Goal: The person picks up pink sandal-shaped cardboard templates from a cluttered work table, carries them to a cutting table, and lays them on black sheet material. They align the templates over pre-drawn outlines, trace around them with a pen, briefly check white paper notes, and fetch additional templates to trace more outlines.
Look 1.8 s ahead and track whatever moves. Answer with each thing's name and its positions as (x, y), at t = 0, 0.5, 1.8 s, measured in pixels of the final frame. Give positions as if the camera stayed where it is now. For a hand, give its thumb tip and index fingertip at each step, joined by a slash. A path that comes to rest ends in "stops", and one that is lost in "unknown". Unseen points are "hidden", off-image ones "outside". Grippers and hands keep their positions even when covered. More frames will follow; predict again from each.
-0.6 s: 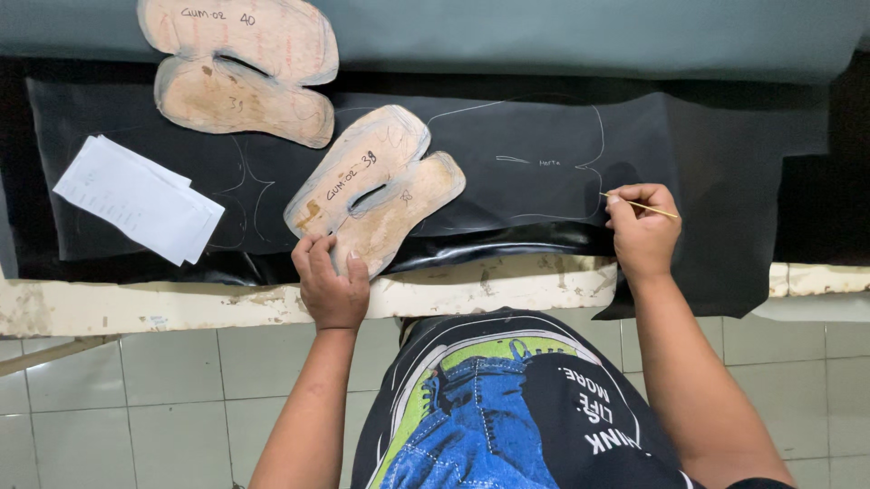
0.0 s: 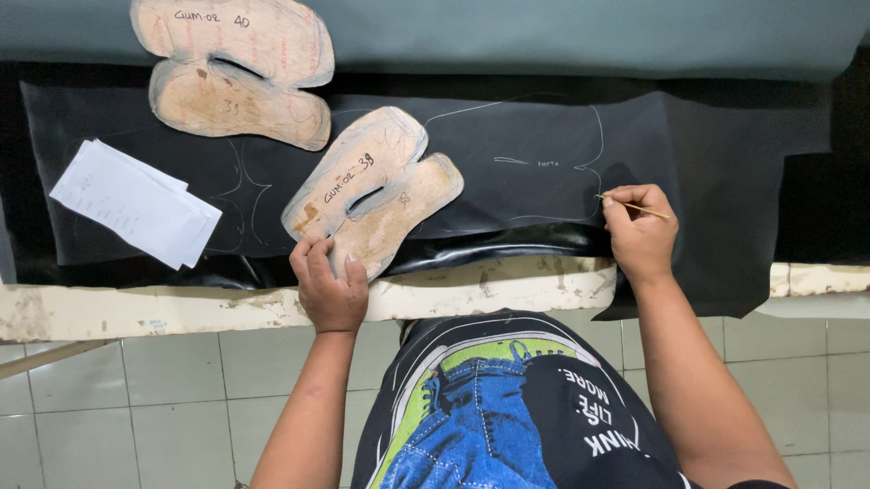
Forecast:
thin yellow marking pen: (635, 206) (647, 161) (538, 161)
right hand: (609, 198)/(615, 197) (620, 150)/(628, 149) (547, 185)/(532, 163)

